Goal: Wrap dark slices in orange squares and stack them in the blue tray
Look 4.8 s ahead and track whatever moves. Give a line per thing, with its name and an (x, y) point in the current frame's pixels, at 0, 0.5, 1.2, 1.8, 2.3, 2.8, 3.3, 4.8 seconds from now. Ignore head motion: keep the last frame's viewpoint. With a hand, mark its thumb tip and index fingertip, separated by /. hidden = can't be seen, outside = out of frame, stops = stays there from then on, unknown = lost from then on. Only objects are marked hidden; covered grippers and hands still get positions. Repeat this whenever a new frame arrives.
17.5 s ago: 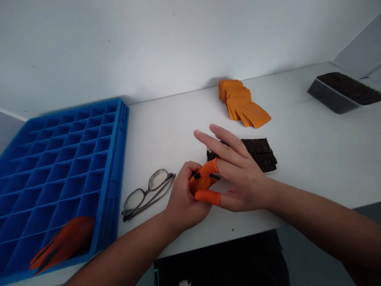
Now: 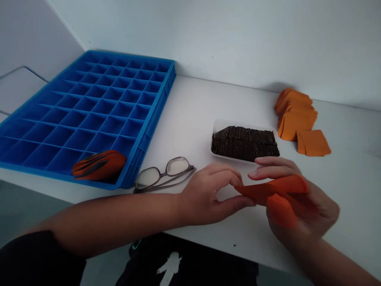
orange square pouch: (271, 193) (248, 169) (292, 168) (269, 168) (262, 170) (249, 176) (247, 172) (254, 208)
left hand: (258, 209)/(242, 191) (230, 172)/(225, 171) (247, 188)/(247, 188) (234, 175)/(241, 164) (235, 168)/(259, 154) (235, 170)/(259, 163) (256, 198)/(251, 148) (260, 239)/(257, 198)
right hand: (256, 194)/(261, 191) (251, 179)/(257, 189) (260, 182)/(255, 177) (243, 186)/(283, 143) (242, 176)/(247, 174) (259, 181)/(258, 173) (252, 181)/(266, 189) (235, 217)/(283, 227)

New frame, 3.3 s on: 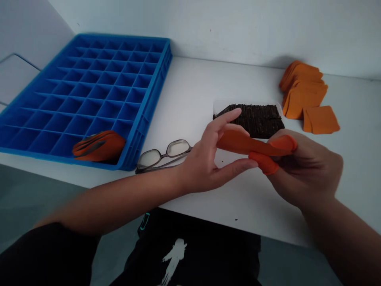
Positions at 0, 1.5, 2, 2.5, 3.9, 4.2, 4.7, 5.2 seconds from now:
orange square pouch: (247, 144) (254, 180) (248, 177) (246, 177) (234, 168) (232, 166) (232, 169) (232, 170)
left hand: (256, 167)/(250, 115) (260, 208)/(257, 169) (249, 198)/(251, 163) (247, 194)/(250, 160) (243, 179)/(249, 162) (241, 177)/(249, 162) (241, 181)/(245, 165) (236, 180)/(237, 165)
right hand: (252, 156)/(267, 162) (235, 188)/(283, 194) unknown

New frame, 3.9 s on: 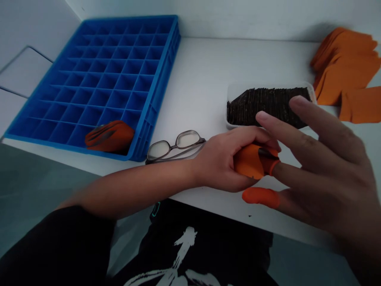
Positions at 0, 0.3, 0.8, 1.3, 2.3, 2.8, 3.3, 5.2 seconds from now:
orange square pouch: (252, 161) (250, 159) (250, 162) (250, 164) (246, 160) (246, 158) (244, 157) (241, 153)
left hand: (263, 174)/(272, 155) (261, 172)/(273, 155) (260, 176)/(268, 158) (254, 175)/(257, 158) (258, 170)/(253, 155) (253, 169)/(256, 155) (255, 166)/(253, 153) (244, 163)/(246, 154)
right hand: (246, 196)/(271, 174) (247, 192)/(268, 171) (253, 194)/(275, 179) (242, 193)/(262, 174) (255, 201)/(257, 172) (273, 200)/(261, 171) (251, 195)/(256, 170) (310, 187)/(323, 207)

